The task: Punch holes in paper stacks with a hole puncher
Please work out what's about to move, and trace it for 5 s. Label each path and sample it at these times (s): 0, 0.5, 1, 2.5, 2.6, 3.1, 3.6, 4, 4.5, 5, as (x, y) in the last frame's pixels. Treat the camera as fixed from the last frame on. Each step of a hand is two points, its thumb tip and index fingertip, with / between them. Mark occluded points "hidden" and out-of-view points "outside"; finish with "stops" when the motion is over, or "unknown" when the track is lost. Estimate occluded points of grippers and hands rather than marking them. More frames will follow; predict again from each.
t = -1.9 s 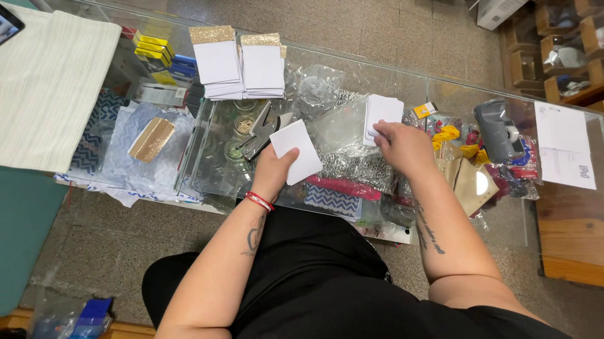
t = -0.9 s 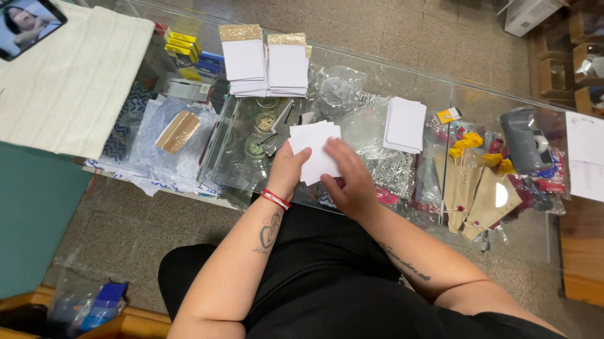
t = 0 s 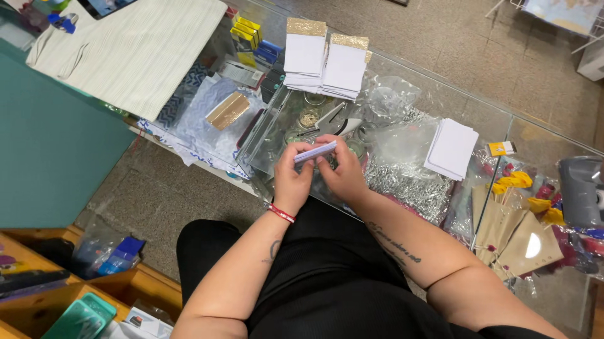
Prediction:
small stack of white paper sheets: (315, 153) (323, 153) (318, 148) (314, 158) (315, 159) (319, 165) (316, 175) (304, 155) (293, 112) (284, 107)
folded gold glitter card strip: hidden hidden (233, 105) (302, 129) (303, 131) (311, 146) (305, 153) (276, 157) (291, 139) (288, 133)
black and silver plier-style puncher/stapler: (328, 123) (328, 123) (328, 123) (328, 123) (328, 123) (328, 123) (328, 123) (328, 123) (324, 132) (315, 140)
left hand: (311, 161)/(312, 150) (309, 160)/(318, 150) (234, 117)/(223, 94) (293, 131)/(297, 124) (294, 133)/(297, 126) (305, 148)/(310, 139) (310, 159)/(307, 153) (281, 152)/(283, 138) (287, 133)/(278, 127) (281, 128)/(268, 125)
right hand: (318, 159)/(318, 138) (326, 158)/(343, 125) (323, 148)/(322, 141) (320, 153)/(319, 152) (321, 154)/(321, 153) (319, 156)/(318, 156) (315, 163)/(317, 163) (340, 135)/(331, 130) (316, 152)/(322, 114) (313, 154)/(325, 128)

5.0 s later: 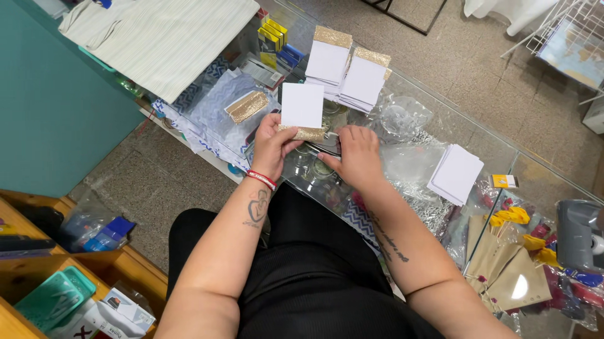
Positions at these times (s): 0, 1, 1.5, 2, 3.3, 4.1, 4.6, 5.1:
small stack of white paper sheets: (302, 107) (317, 90) (329, 96) (313, 105) (332, 52) (329, 56) stops
folded gold glitter card strip: (301, 133) (330, 118) (343, 122) (331, 130) (327, 33) (337, 31) stops
black and silver plier-style puncher/stapler: (327, 143) (340, 140) (351, 140) (344, 143) (332, 153) (333, 144) (340, 127) (340, 127)
left hand: (295, 127)/(283, 123) (321, 118)/(307, 121) (336, 126)/(321, 124) (310, 97)/(307, 82) (327, 62)/(313, 46) (326, 89)/(334, 88) (348, 158)/(357, 158) (344, 154)/(356, 152)
right hand: (322, 158)/(337, 134) (326, 144)/(338, 136) (338, 140)/(347, 149) (337, 148)/(348, 149) (314, 170)/(330, 138) (327, 158)/(338, 126) (362, 162)/(382, 126) (449, 190)/(456, 173)

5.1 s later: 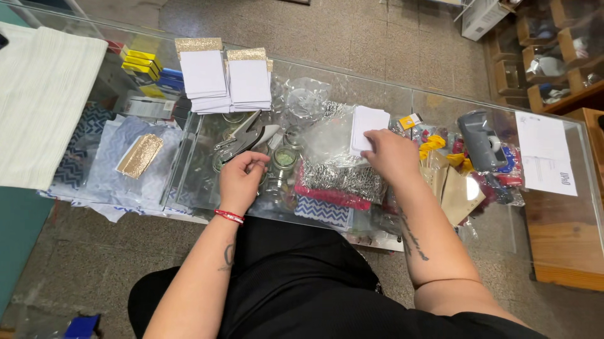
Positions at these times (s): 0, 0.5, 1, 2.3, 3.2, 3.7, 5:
small stack of white paper sheets: (370, 128) (369, 129) (362, 130) (241, 164) (242, 165) (237, 171) (243, 162)
left hand: (259, 165)/(269, 159) (258, 170)/(268, 165) (267, 175)/(275, 167) (228, 173)/(230, 162) (226, 175)/(230, 169) (224, 176)/(228, 170) (142, 164)/(129, 156)
right hand: (366, 155)/(366, 137) (370, 150)/(368, 140) (380, 132)/(369, 122) (252, 167)/(245, 156) (248, 177)/(257, 135) (246, 167)/(235, 169) (258, 165)/(248, 164)

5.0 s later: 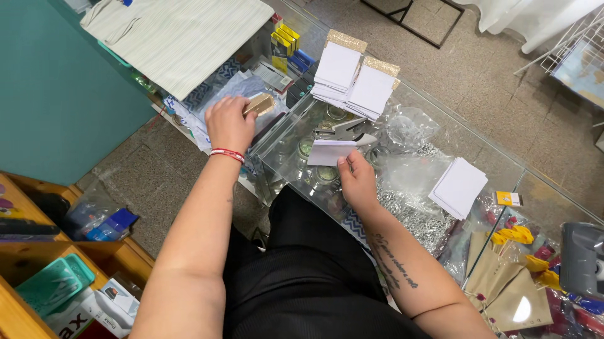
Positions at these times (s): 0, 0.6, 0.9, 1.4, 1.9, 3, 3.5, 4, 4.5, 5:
small stack of white paper sheets: (332, 153) (326, 154) (325, 158) (326, 161) (328, 162) (330, 165) (329, 162) (331, 162) (331, 164) (341, 149)
folded gold glitter card strip: (258, 105) (310, 120) (318, 131) (321, 135) (319, 135) (320, 140) (319, 140) (320, 139) (319, 142) (315, 144)
left hand: (254, 114)/(249, 103) (305, 126)/(306, 123) (310, 131)/(315, 129) (313, 134)/(315, 132) (312, 138)/(315, 136) (324, 144)/(312, 150) (321, 144)/(312, 150) (323, 144)/(314, 148) (326, 146)/(317, 154) (322, 136)/(327, 141)
right hand: (344, 161)/(337, 157) (340, 161)/(333, 151) (341, 161)/(333, 151) (341, 162)/(335, 148) (342, 162)/(336, 147) (345, 163)/(336, 144) (344, 162)/(336, 143) (343, 162)/(336, 143) (344, 165)/(336, 141) (335, 168)/(343, 146)

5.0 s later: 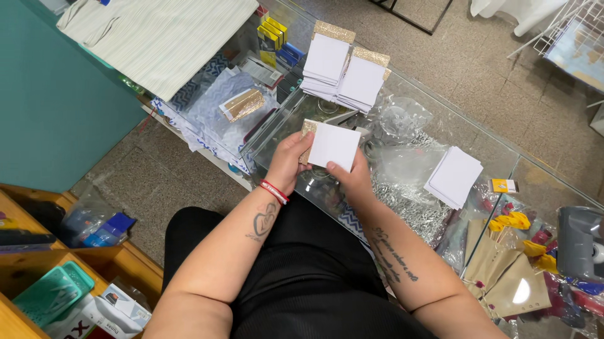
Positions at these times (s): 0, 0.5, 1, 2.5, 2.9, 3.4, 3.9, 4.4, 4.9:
black and silver plier-style puncher/stapler: (342, 123) (342, 123) (342, 123) (342, 123) (342, 123) (329, 135) (326, 139) (331, 144) (330, 152)
small stack of white paper sheets: (333, 146) (343, 163) (345, 163) (313, 129) (308, 125) (283, 117) (281, 115) (281, 118) (289, 121)
folded gold glitter card strip: (307, 141) (319, 154) (319, 157) (317, 153) (311, 150) (298, 137) (296, 136) (299, 137) (302, 140)
left hand: (313, 133)/(319, 138) (330, 144)/(333, 148) (328, 146)/(332, 149) (322, 158)/(318, 151) (319, 152)/(314, 151) (302, 136)/(298, 141) (300, 134)/(296, 139) (301, 134)/(298, 129) (306, 139)/(303, 133)
right hand: (328, 166)/(335, 143) (308, 179)/(333, 132) (305, 185)/(326, 136) (331, 150)/(331, 155) (322, 150)/(324, 153) (313, 152)/(325, 122) (316, 149)/(330, 125) (318, 154)/(336, 138) (315, 160)/(331, 139)

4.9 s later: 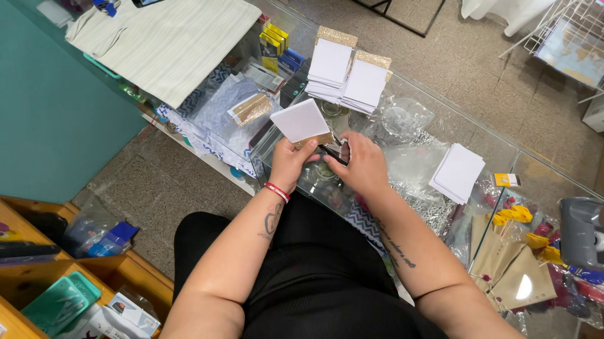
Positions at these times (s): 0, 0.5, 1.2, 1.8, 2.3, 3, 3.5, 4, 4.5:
black and silver plier-style puncher/stapler: (340, 152) (350, 159) (357, 149) (355, 143) (355, 142) (360, 144) (362, 141) (369, 142) (359, 142)
small stack of white paper sheets: (300, 122) (313, 105) (324, 92) (325, 92) (326, 95) (333, 105) (318, 99) (317, 95) (332, 104)
folded gold glitter card strip: (313, 140) (330, 127) (338, 116) (338, 117) (339, 120) (342, 129) (333, 124) (334, 121) (343, 126)
left hand: (317, 139)/(314, 134) (332, 127)/(332, 127) (341, 116)/(338, 118) (339, 119)/(339, 121) (341, 120)/(339, 124) (345, 124)/(341, 130) (336, 124)/(334, 127) (338, 121)/(337, 123) (348, 123)/(339, 126)
right hand: (326, 160)/(341, 139) (355, 140)/(335, 145) (340, 148)/(346, 154) (345, 148)/(353, 155) (346, 151)/(353, 133) (346, 148)/(358, 133) (362, 141)/(357, 139) (355, 143)/(351, 134) (348, 147)/(352, 143)

